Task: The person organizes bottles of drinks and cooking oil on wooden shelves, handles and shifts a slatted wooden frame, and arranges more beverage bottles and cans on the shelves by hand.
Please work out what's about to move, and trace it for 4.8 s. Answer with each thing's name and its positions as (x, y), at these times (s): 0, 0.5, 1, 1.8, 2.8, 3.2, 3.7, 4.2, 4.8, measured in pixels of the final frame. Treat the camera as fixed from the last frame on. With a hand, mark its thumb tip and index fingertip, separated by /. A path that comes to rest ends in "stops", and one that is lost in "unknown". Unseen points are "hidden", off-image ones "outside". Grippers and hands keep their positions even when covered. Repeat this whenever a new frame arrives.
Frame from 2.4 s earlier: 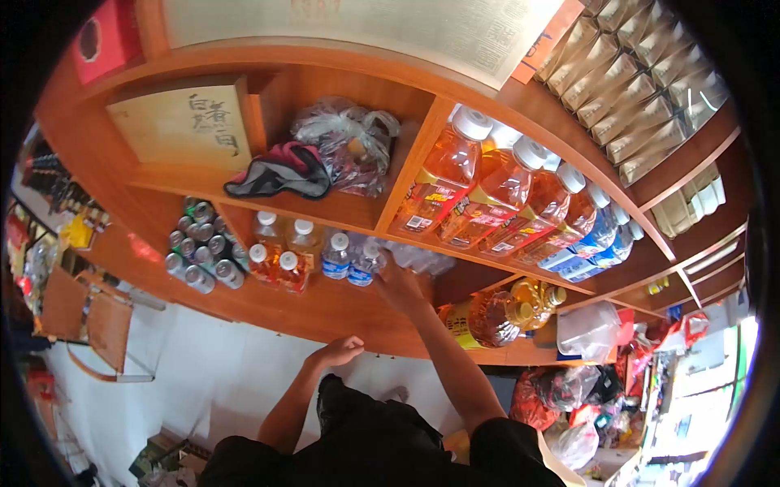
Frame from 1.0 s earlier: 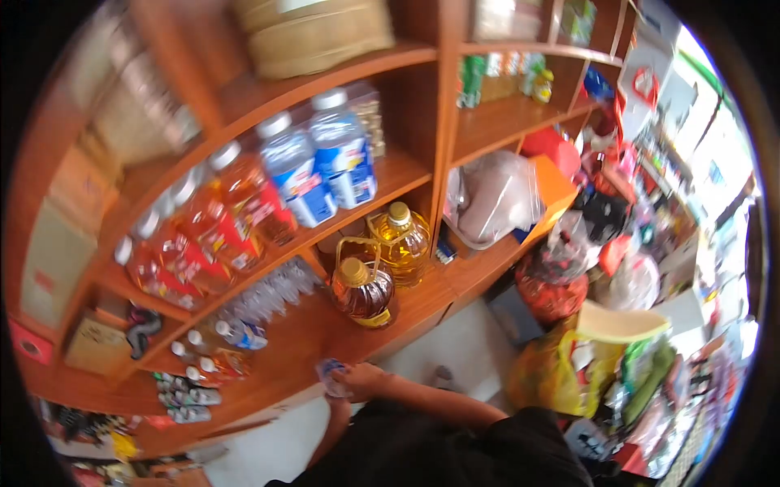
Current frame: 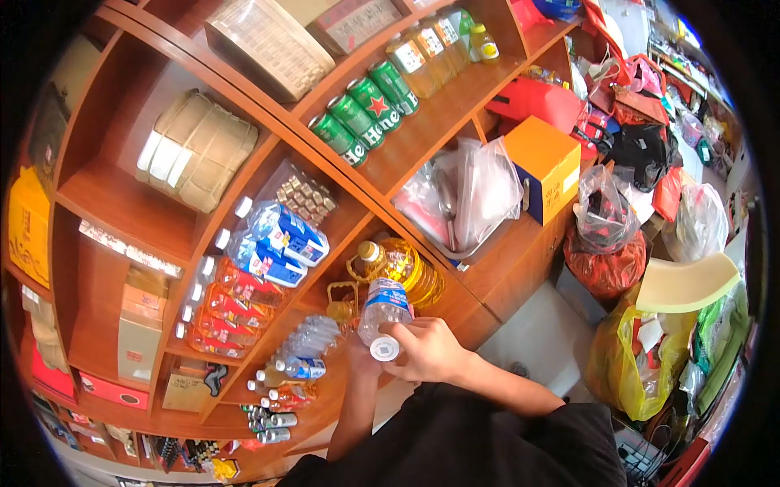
clear water bottle with blue label and white cap: (384, 312) (301, 253) (260, 223) (262, 217) (305, 205) (304, 205) (302, 205) (301, 205) (307, 200)
left hand: (358, 310)/(387, 300) (315, 255)/(330, 238) (318, 247)/(334, 238) (299, 256)/(318, 239) (304, 261)/(312, 247) (304, 263)/(313, 248) (302, 263)/(311, 248) (303, 265)/(308, 250) (337, 247)/(341, 243)
right hand: (386, 358)/(388, 333) (323, 292)/(328, 266) (277, 218)/(280, 190) (265, 190)/(273, 174) (320, 202)/(325, 191) (320, 204)/(325, 188) (317, 204)/(325, 189) (318, 215)/(329, 189) (367, 236)/(354, 212)

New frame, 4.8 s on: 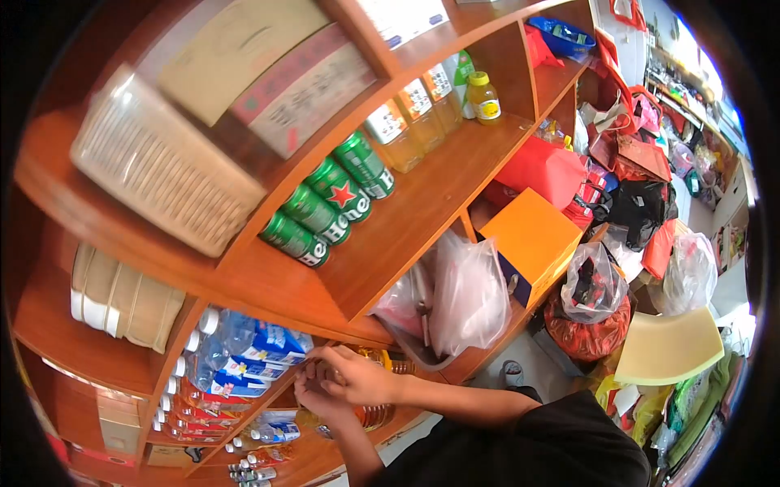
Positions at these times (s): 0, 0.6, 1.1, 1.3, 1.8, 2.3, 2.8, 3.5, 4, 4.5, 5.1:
yellow tea bottle with white and orange label: (394, 135) (394, 135) (394, 135) (394, 135) (394, 135) (394, 135) (394, 135) (393, 147) (405, 132) (587, 224) (572, 281)
left hand: (299, 371)/(304, 367) (340, 342)/(320, 332) (381, 314)/(370, 295) (405, 257)/(398, 233) (423, 210)/(415, 187) (568, 259)/(574, 245) (535, 316)/(544, 309) (523, 266)/(535, 256) (520, 250)/(534, 241) (559, 233)/(562, 244) (575, 293)/(576, 276)
right hand: (330, 386)/(313, 357) (414, 169)/(409, 164) (414, 188)/(412, 183) (416, 200)/(411, 189) (414, 200)/(413, 192) (417, 188)/(414, 185) (419, 184)/(415, 182) (371, 139)/(391, 116) (398, 144)/(417, 102) (616, 191)/(620, 164) (599, 261)/(606, 235)

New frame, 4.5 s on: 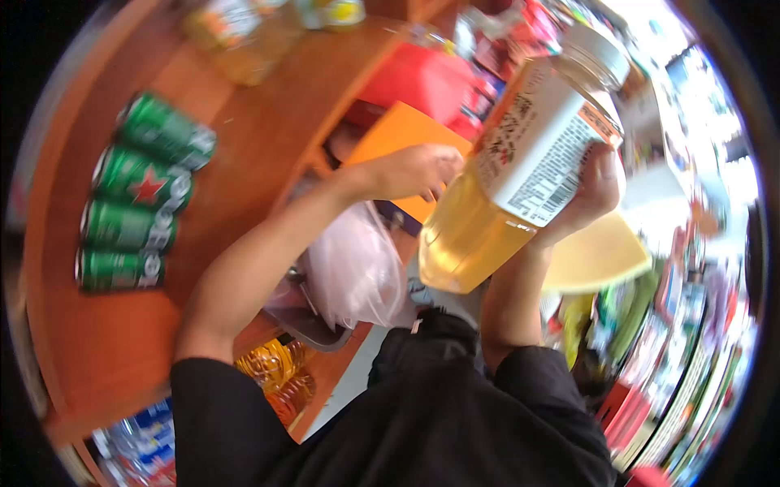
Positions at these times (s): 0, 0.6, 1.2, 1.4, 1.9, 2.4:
yellow tea bottle with white and orange label: (518, 164) (490, 229) (486, 230) (490, 233) (494, 244) (496, 249)
left hand: (463, 168)/(465, 177) (501, 256)/(492, 222) (497, 250)/(484, 225) (499, 254)/(484, 227) (504, 268)/(492, 236) (504, 274)/(492, 240)
right hand: (595, 135)/(581, 86) (535, 215)/(533, 169) (523, 202)/(524, 177) (531, 208)/(530, 180) (539, 218)/(537, 194) (547, 223)/(539, 199)

